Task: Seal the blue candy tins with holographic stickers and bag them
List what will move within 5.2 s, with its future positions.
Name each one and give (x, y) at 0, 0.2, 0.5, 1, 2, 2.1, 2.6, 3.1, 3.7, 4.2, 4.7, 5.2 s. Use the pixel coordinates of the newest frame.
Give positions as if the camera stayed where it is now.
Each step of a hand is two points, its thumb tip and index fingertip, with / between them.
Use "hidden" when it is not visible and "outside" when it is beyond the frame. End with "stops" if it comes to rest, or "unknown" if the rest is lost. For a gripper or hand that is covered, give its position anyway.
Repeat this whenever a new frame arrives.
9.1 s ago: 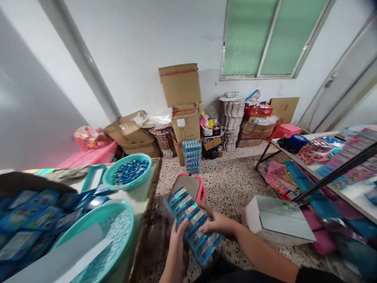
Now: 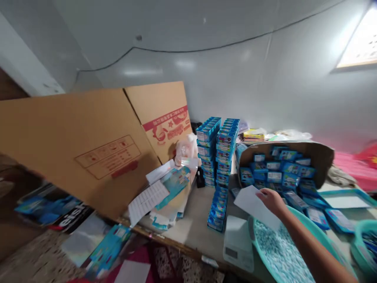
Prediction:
holographic sticker sheet: (257, 207) (229, 207) (197, 242) (186, 219) (183, 272) (185, 275) (179, 271) (188, 260) (279, 227) (280, 219) stops
holographic sticker strip: hidden hidden hidden hidden hidden hidden hidden hidden (199, 221) (204, 211) (208, 215) (209, 218)
right hand: (258, 194)/(258, 196) (240, 213)/(238, 217) (209, 261)/(208, 257) (203, 238)/(198, 235) (204, 236)/(202, 238) (205, 237)/(203, 242) (200, 241)/(200, 245) (222, 243)/(223, 248) (312, 230)/(316, 224) (206, 211)/(207, 216) (213, 219)/(214, 213) (214, 220)/(215, 219)

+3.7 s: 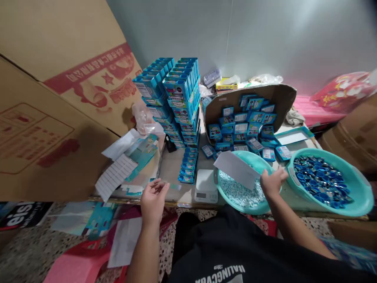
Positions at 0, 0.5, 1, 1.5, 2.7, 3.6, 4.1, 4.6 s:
holographic sticker sheet: (239, 170) (240, 164) (240, 164) (240, 164) (237, 163) (228, 184) (214, 177) (171, 165)
holographic sticker strip: (158, 186) (169, 175) (177, 176) (178, 177) (185, 179) stops
left hand: (170, 182)/(159, 179) (165, 171)/(162, 168) (174, 171)/(171, 171) (173, 173)/(171, 175) (170, 184)/(172, 183) (189, 182)/(186, 168) (192, 166)/(199, 161) (194, 156)/(199, 163)
right hand: (260, 169)/(265, 164) (168, 175)/(172, 178) (181, 177)/(183, 172) (183, 178)/(184, 177) (212, 172)/(219, 164) (234, 170)/(242, 172) (207, 178)/(208, 175) (183, 178)/(172, 173)

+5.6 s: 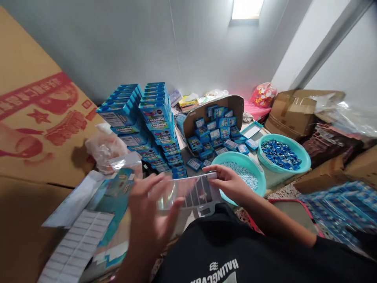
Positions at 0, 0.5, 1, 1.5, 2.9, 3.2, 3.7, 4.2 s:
holographic sticker sheet: (186, 193) (178, 199) (213, 161) (225, 159) (225, 159) (225, 159) (212, 154) (205, 168)
right hand: (206, 181)/(203, 171) (197, 180)/(192, 178) (234, 159)/(233, 158) (182, 195)/(180, 186) (181, 193)/(189, 193) (205, 170)/(206, 174) (215, 161)/(211, 163) (193, 176)/(193, 168)

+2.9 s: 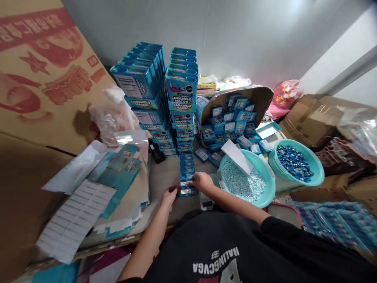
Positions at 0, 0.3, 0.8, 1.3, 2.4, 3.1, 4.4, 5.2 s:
holographic sticker sheet: (237, 156) (237, 156) (232, 151) (225, 165) (183, 200) (184, 199) (191, 211) (191, 204)
left hand: (181, 184)/(178, 186) (175, 190)/(172, 191) (183, 187)/(179, 181) (199, 191)/(203, 180) (194, 189)/(196, 183) (201, 196)/(201, 182) (197, 197)/(198, 201) (198, 202)/(202, 196)
right hand: (187, 183)/(196, 184) (219, 165)/(218, 169) (240, 161)/(233, 161) (217, 175)/(214, 164) unknown

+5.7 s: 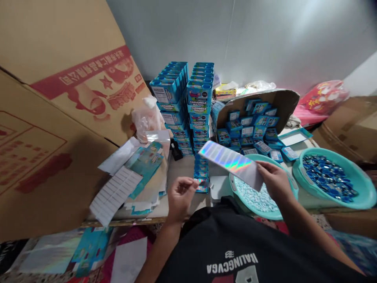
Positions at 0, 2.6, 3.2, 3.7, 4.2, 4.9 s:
holographic sticker sheet: (232, 164) hidden (196, 188) (200, 185) (189, 186) (187, 192)
left hand: (198, 184)/(193, 184) (177, 204)/(175, 199) (196, 193)/(196, 190) (183, 185)/(186, 175) (197, 183)/(195, 173) (198, 191)/(197, 180)

